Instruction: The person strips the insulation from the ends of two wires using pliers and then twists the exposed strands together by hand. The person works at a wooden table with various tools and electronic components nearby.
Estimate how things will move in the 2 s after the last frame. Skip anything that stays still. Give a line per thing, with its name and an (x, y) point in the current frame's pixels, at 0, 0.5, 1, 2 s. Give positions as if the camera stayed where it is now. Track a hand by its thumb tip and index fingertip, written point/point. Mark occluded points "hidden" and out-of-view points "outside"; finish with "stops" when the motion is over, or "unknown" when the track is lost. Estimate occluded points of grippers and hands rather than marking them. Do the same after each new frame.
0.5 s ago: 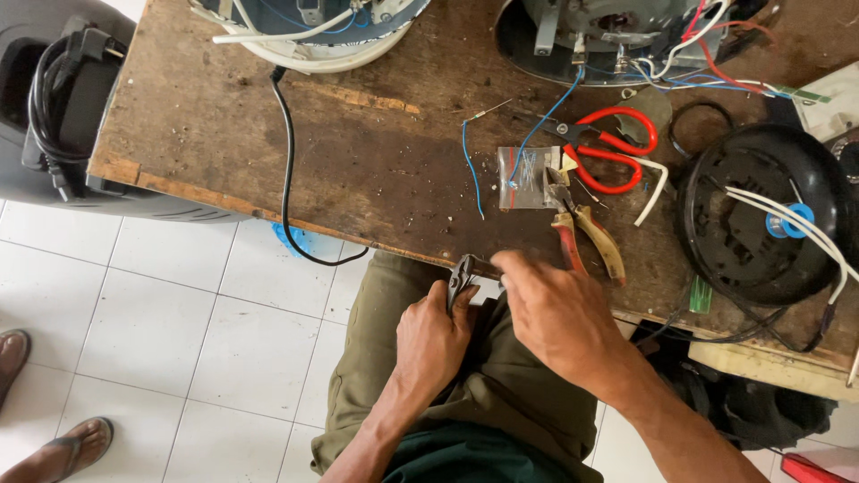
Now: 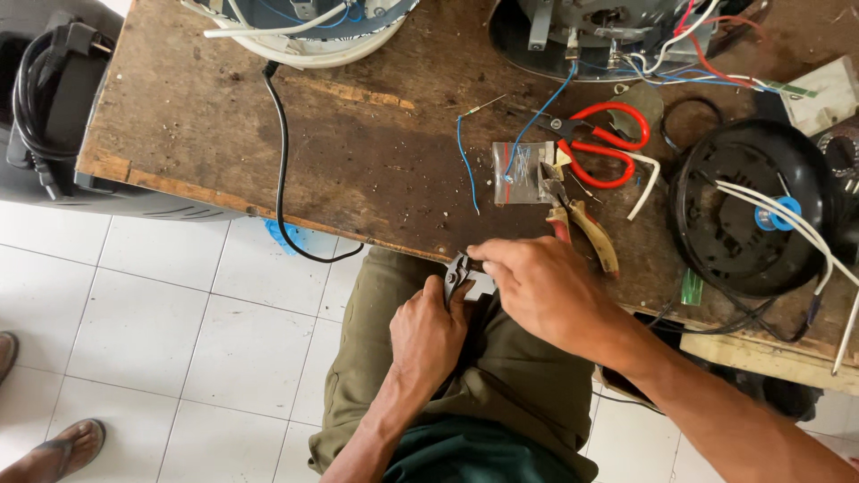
right hand: (488, 260)/(468, 253) (487, 265)/(471, 261) (488, 266)/(476, 272) (502, 271)/(482, 262)

